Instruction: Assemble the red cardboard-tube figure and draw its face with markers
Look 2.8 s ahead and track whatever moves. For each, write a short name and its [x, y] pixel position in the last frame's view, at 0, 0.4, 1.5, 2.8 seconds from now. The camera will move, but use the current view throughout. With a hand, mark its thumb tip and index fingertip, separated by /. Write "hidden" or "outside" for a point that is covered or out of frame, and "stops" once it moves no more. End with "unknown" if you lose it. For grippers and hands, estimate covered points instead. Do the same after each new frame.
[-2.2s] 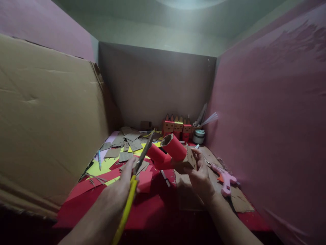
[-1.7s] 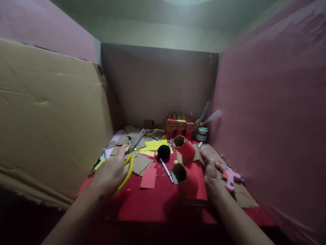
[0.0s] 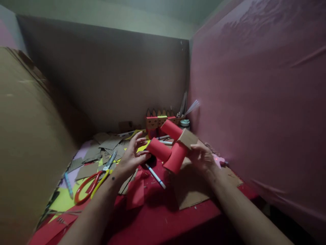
red cardboard-tube figure with box head: [174, 146] [181, 141] stops
left hand: [151, 153]/[142, 133] [145, 152]/[141, 140] [144, 154]/[142, 142] [137, 151]/[137, 144]
right hand: [191, 146]/[189, 137] [190, 147]/[196, 131] [172, 143]/[167, 132] [185, 151]/[188, 151]

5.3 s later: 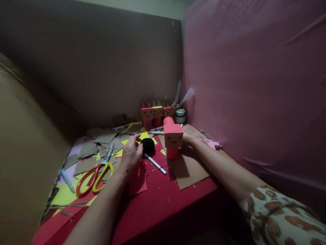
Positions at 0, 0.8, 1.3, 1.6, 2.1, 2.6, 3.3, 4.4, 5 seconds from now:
left hand: [141, 144]/[142, 136] [172, 154]/[171, 147] [169, 156]/[168, 145] [166, 155]/[165, 145] [157, 150]/[156, 141] [153, 151]/[157, 143] [153, 150]/[156, 143] [152, 148]/[155, 143] [148, 146]/[146, 136]
right hand: [169, 131]/[167, 133] [180, 133]/[175, 137] [182, 132]/[176, 136] [184, 132]/[178, 136] [184, 135]/[180, 138] [182, 139]/[178, 137] [181, 140]/[178, 139] [182, 143]/[178, 140] [186, 142]/[183, 137]

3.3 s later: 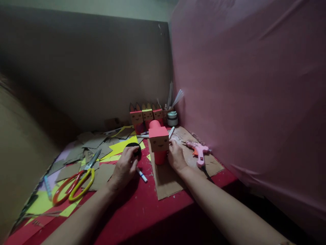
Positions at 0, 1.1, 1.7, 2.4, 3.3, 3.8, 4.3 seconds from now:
left hand: [136, 156]/[140, 149] [134, 155]/[138, 149] [120, 155]/[124, 143] [142, 175]/[143, 176] [158, 186]/[159, 190] [165, 197]/[166, 202] [179, 226]/[180, 222]
right hand: [169, 146]/[165, 144] [169, 149]/[165, 145] [171, 148]/[170, 143] [176, 146]/[174, 148] unknown

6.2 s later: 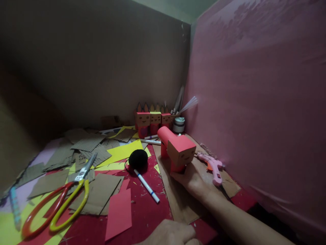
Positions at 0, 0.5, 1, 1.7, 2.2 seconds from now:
red cardboard-tube figure with box head: [177, 150] [176, 151] [178, 148] [165, 161] [165, 158]
right hand: [172, 173]/[172, 165] [173, 174]/[173, 167] [172, 173]/[174, 162] [174, 186]/[169, 169] [173, 187]/[170, 173]

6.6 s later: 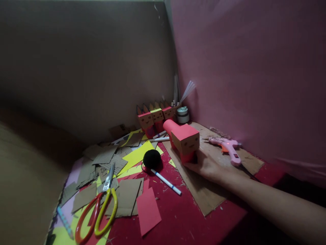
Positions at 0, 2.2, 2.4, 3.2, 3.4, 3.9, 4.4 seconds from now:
red cardboard-tube figure with box head: [183, 141] [179, 137] [178, 139] [176, 135] stops
right hand: [186, 162]/[185, 150] [183, 161]/[183, 146] [181, 160]/[181, 146] [179, 157]/[179, 146] [178, 154]/[178, 145] [174, 148]/[176, 139] [177, 150]/[177, 142]

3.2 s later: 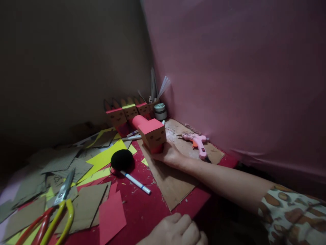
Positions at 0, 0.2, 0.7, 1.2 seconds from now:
left hand: [203, 230]/[200, 235] [201, 232]/[203, 235] outside/[205, 237] [201, 234]/[203, 229]
right hand: [153, 156]/[153, 145] [151, 153]/[152, 144] [146, 148]/[150, 138] [150, 149]/[151, 141]

